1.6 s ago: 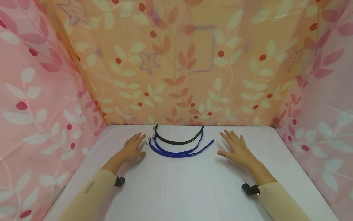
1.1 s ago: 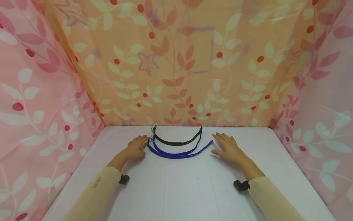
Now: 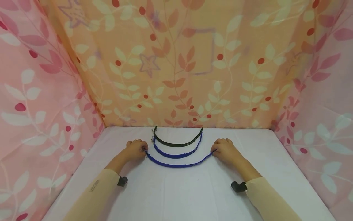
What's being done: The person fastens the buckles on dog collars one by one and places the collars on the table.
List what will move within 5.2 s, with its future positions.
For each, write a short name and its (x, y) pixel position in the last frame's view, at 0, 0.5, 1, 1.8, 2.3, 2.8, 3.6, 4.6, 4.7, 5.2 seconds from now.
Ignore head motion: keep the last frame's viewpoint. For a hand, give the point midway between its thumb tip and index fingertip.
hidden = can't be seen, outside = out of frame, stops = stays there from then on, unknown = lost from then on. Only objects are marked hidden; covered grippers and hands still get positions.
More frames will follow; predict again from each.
blue dog collar: (179, 166) (181, 168) (183, 170) (193, 192) (199, 206) (205, 200) (202, 203) (201, 199) (200, 198) (200, 202)
left hand: (143, 153) (142, 154) (142, 154) (156, 171) (178, 184) (181, 178) (187, 179) (188, 182) (189, 181) (191, 184)
right hand: (213, 154) (218, 156) (226, 157) (222, 162) (211, 176) (206, 181) (197, 184) (198, 182) (198, 182) (194, 185)

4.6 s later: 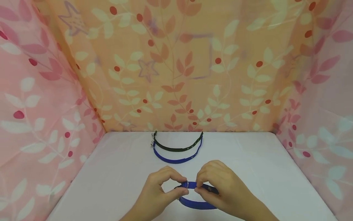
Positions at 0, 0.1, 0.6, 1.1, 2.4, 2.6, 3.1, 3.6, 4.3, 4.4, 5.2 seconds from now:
blue dog collar: (199, 206) (198, 205) (197, 210) (190, 195) (192, 198) (193, 200) (195, 207) (191, 194) (192, 192) (191, 200) (187, 199)
left hand: (185, 188) (186, 188) (188, 191) (179, 178) (186, 186) (187, 186) (186, 184) (182, 179) (189, 180) (190, 180) (186, 178)
right hand: (195, 189) (195, 188) (191, 192) (195, 183) (191, 187) (189, 186) (186, 187) (192, 183) (200, 169) (203, 168) (205, 175)

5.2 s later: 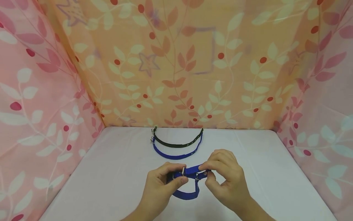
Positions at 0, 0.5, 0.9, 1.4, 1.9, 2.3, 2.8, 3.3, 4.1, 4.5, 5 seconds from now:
blue dog collar: (187, 196) (186, 193) (188, 191) (189, 187) (190, 190) (190, 182) (192, 183) (188, 188) (188, 195) (191, 202) (185, 197)
left hand: (187, 174) (186, 175) (188, 178) (185, 176) (177, 168) (177, 166) (185, 174) (184, 176) (186, 175) (193, 186) (184, 176)
right hand: (205, 172) (201, 170) (194, 179) (192, 176) (194, 174) (198, 176) (199, 174) (196, 174) (197, 175) (193, 177) (193, 174)

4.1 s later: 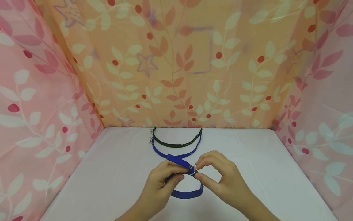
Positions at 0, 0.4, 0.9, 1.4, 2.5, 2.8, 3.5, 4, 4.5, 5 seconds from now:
blue dog collar: (188, 195) (190, 201) (184, 197) (183, 192) (182, 198) (184, 199) (186, 178) (186, 167) (187, 163) (189, 164)
left hand: (185, 175) (192, 186) (183, 176) (182, 175) (185, 180) (188, 183) (175, 166) (173, 169) (174, 159) (174, 161)
right hand: (196, 174) (192, 177) (192, 174) (193, 173) (196, 181) (190, 182) (195, 174) (199, 171) (201, 169) (201, 178)

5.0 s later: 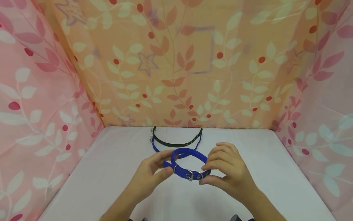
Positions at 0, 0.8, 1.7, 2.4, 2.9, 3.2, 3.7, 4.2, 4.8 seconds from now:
blue dog collar: (189, 163) (188, 158) (165, 163) (151, 160) (148, 161) (147, 161) (147, 163) stops
left hand: (175, 160) (169, 159) (148, 164) (137, 159) (136, 161) (135, 161) (136, 163) stops
right hand: (201, 177) (201, 162) (179, 162) (162, 159) (158, 163) (156, 163) (156, 165) stops

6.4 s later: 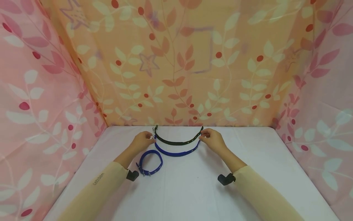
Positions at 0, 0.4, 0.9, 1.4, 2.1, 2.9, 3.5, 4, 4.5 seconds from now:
blue dog collar: (178, 154) (178, 157) (178, 155) (178, 154) (177, 153) (173, 154) (159, 163) (181, 186) (188, 188)
left hand: (152, 138) (153, 138) (155, 140) (153, 142) (154, 131) (153, 132) (151, 146) (165, 156) (179, 164)
right hand: (200, 136) (202, 134) (201, 136) (202, 138) (204, 132) (210, 127) (215, 137) (206, 154) (200, 169)

